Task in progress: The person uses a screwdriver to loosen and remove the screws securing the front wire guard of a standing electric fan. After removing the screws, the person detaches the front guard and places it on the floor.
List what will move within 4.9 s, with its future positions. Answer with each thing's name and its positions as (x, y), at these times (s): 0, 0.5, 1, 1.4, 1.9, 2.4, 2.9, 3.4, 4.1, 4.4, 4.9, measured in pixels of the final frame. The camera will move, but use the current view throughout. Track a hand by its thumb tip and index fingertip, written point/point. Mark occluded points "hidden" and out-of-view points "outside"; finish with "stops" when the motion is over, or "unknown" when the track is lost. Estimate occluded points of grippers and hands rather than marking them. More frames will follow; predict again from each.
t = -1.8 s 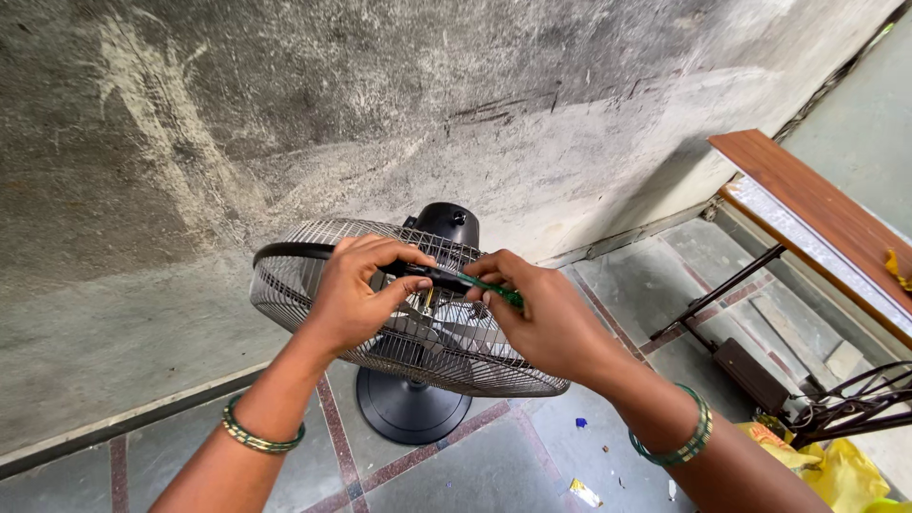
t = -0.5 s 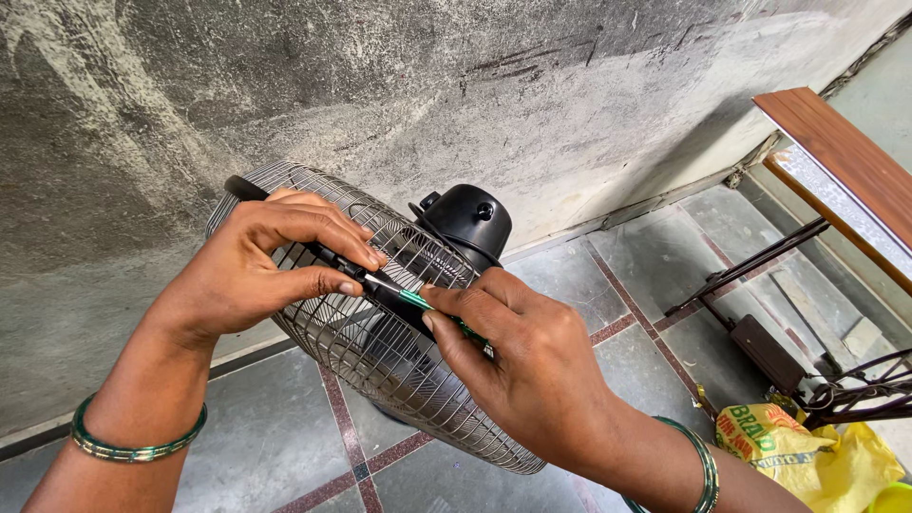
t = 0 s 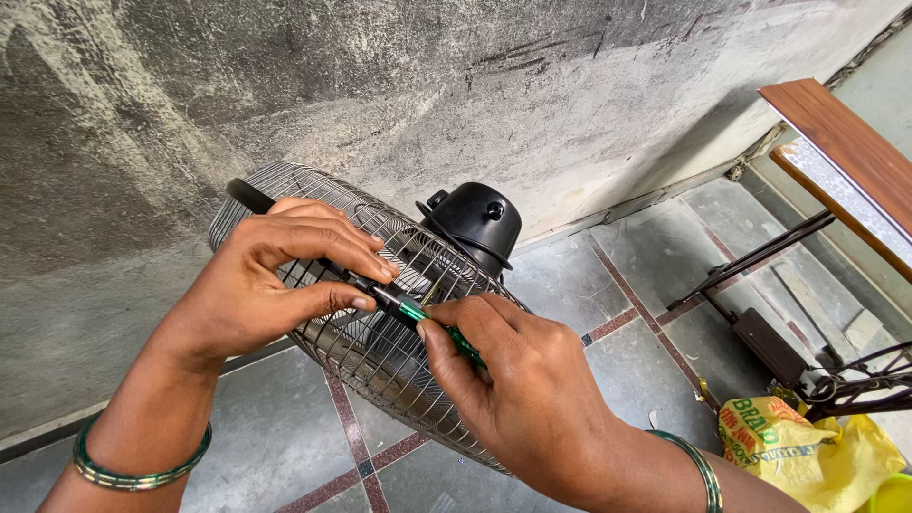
green-handled screwdriver: (425, 319) (426, 316) (428, 325) (419, 320) (426, 321) (425, 316) (426, 326) (445, 331) (441, 357) (426, 352) (417, 344)
black pedestal fan with wire guard: (385, 316) (378, 326) (367, 345) (358, 349) (360, 359) (362, 358) (361, 365) (366, 368) (367, 357) (378, 354) (383, 351)
left hand: (371, 312)/(380, 279) (383, 319)/(389, 288) (389, 326)/(393, 295) (390, 332)/(389, 298) (392, 329)/(390, 298) (401, 333)/(397, 299) (400, 329)/(396, 298) (399, 335)/(400, 303) (365, 321)/(374, 292) (363, 314)/(374, 284) (367, 315)/(378, 285)
right hand: (427, 334)/(434, 318) (452, 347)/(453, 318) (435, 317)/(440, 360) (430, 343)/(446, 349) (429, 345)/(451, 345) (461, 343)/(478, 328) (431, 332)/(431, 355) (455, 345)/(439, 359) (443, 376)/(448, 346) (425, 370)/(433, 344) (419, 364)/(428, 337)

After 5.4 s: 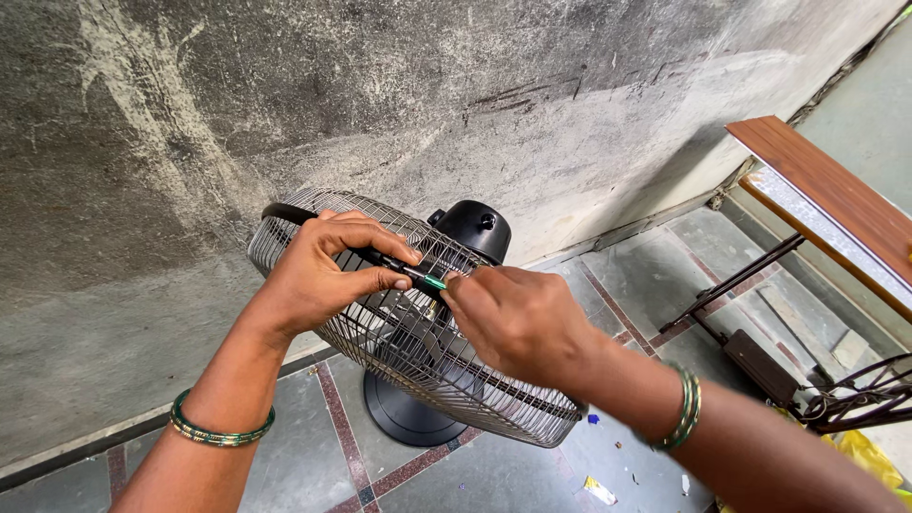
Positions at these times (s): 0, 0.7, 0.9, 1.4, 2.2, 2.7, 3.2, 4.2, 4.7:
green-handled screwdriver: (439, 286) (447, 282) (447, 279) (446, 285) (449, 285) (486, 269) (502, 293) (532, 283) (519, 288)
black pedestal fan with wire guard: (415, 315) (416, 322) (418, 322) (414, 326) (414, 334) (413, 330) (427, 323) (437, 316) (444, 313)
left hand: (408, 289)/(412, 266) (419, 291)/(417, 269) (422, 292)/(420, 269) (424, 291)/(422, 266) (436, 295)/(429, 271) (416, 274)/(419, 256) (436, 293)/(437, 254) (481, 294)/(483, 270) (467, 292)/(471, 268)
right hand: (457, 301)/(461, 293) (444, 269)/(458, 316) (459, 281)/(474, 302) (455, 291)/(474, 296) (485, 294)/(498, 285) (494, 276)/(503, 276) (470, 301)/(493, 287) (541, 290)/(536, 279) (534, 296)/(530, 282)

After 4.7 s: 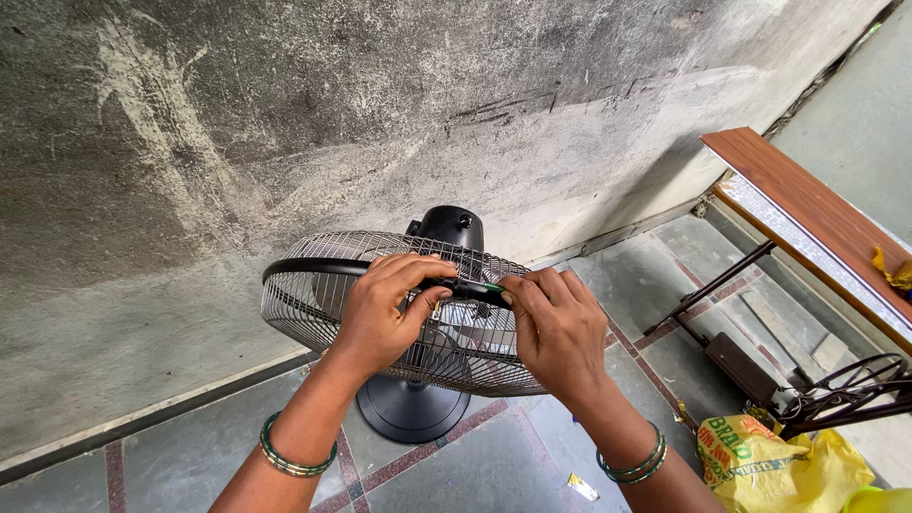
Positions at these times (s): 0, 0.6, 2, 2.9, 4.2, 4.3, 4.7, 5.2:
green-handled screwdriver: (496, 288) (488, 290) (484, 290) (494, 298) (481, 287) stops
black pedestal fan with wire guard: (428, 311) (427, 309) (426, 309) (415, 321) (424, 325) (424, 323) (427, 321) (433, 329)
right hand: (509, 295)/(505, 282) (507, 301)/(501, 281) (497, 299)/(498, 283) (485, 309)/(495, 294) (509, 296)/(496, 281) (513, 289)/(489, 276) (503, 291)/(485, 276) (486, 282)/(486, 292)

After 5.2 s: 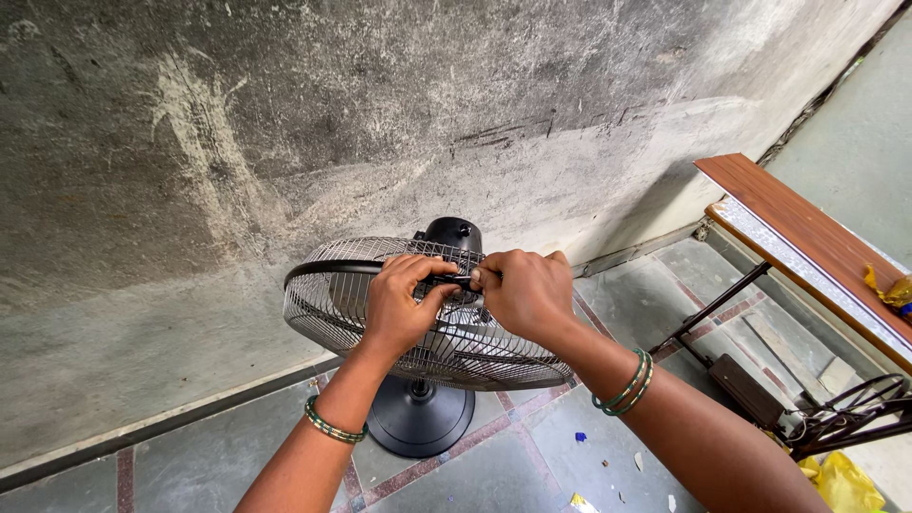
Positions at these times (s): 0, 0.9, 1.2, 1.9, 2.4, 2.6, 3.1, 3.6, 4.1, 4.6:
green-handled screwdriver: (472, 278) (478, 280) (483, 283) (487, 281) (503, 280) (508, 286) (483, 293) (461, 281) (454, 281) (450, 279)
black pedestal fan with wire guard: (433, 311) (439, 318) (440, 318) (455, 316) (460, 306) (453, 304) (442, 310) (440, 301) stops
left hand: (457, 286)/(450, 268) (460, 288)/(452, 269) (457, 288)/(450, 268) (449, 284)/(452, 267) (447, 284)/(449, 266) (427, 281)/(440, 266) (403, 275)/(420, 263) (391, 268)/(410, 255) (391, 265)/(411, 253) (394, 273)/(417, 262)
right hand: (480, 271)/(480, 281) (486, 285)/(490, 274) (476, 284)/(489, 280) (480, 283)/(493, 282) (511, 289)/(500, 273) (507, 290)/(503, 277) (480, 300)/(473, 286) (457, 285)/(459, 276) (453, 287)/(460, 281) (456, 269)/(469, 297)

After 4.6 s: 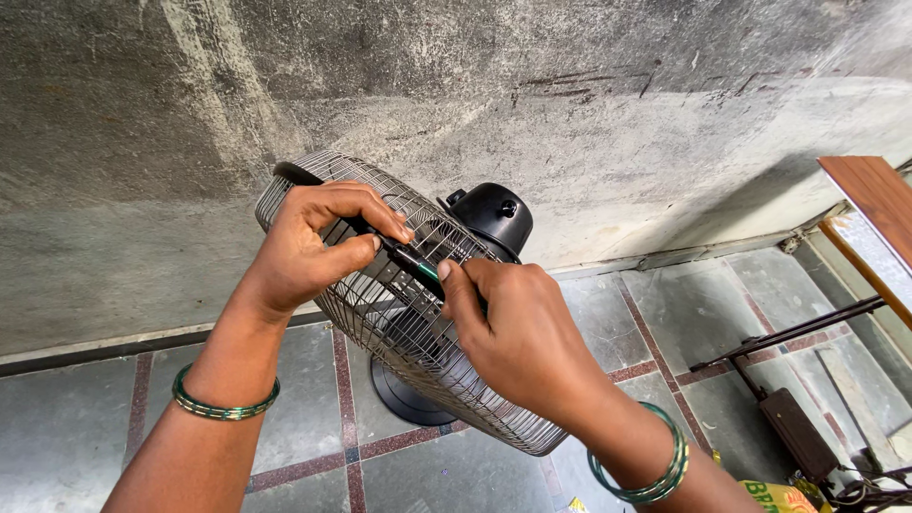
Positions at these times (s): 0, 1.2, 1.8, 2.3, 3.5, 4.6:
green-handled screwdriver: (433, 275) (410, 267) (421, 269) (420, 270) (416, 265) (421, 271)
black pedestal fan with wire guard: (410, 301) (387, 314) (380, 316) stops
left hand: (361, 250)/(395, 240) (370, 260)/(381, 247) (384, 267)/(383, 243) (381, 271)/(384, 247) (373, 262)/(383, 250) (384, 263)/(389, 245)
right hand: (443, 265)/(457, 304) (413, 271)/(429, 300) (425, 287)/(449, 288) (429, 295)/(450, 298) (454, 298)/(455, 276) (437, 294)/(446, 275)

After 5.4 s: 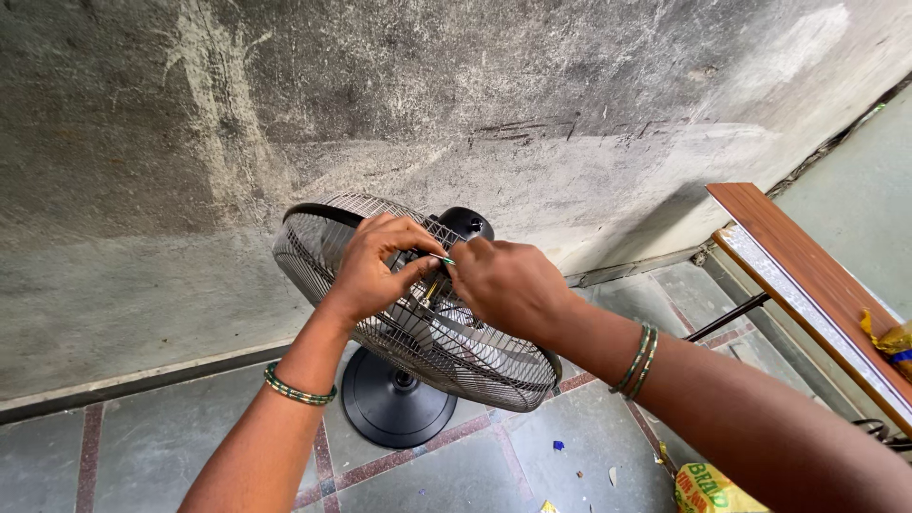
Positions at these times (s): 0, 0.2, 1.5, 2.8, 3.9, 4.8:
green-handled screwdriver: (447, 262) (466, 268) (462, 272) (455, 266) (476, 273) (450, 260)
black pedestal fan with wire guard: (418, 302) (417, 302) (419, 304) (418, 308) (431, 285) (435, 283)
left hand: (440, 266)/(437, 252) (440, 264)/(441, 256) (446, 274)/(443, 247) (446, 274)/(445, 259) (397, 239)/(415, 232) (393, 230)/(410, 225)
right hand: (457, 275)/(468, 264) (458, 272)/(469, 270) (467, 279)/(476, 292) (475, 282)/(472, 262) (480, 279)/(476, 273) (450, 273)/(459, 264)

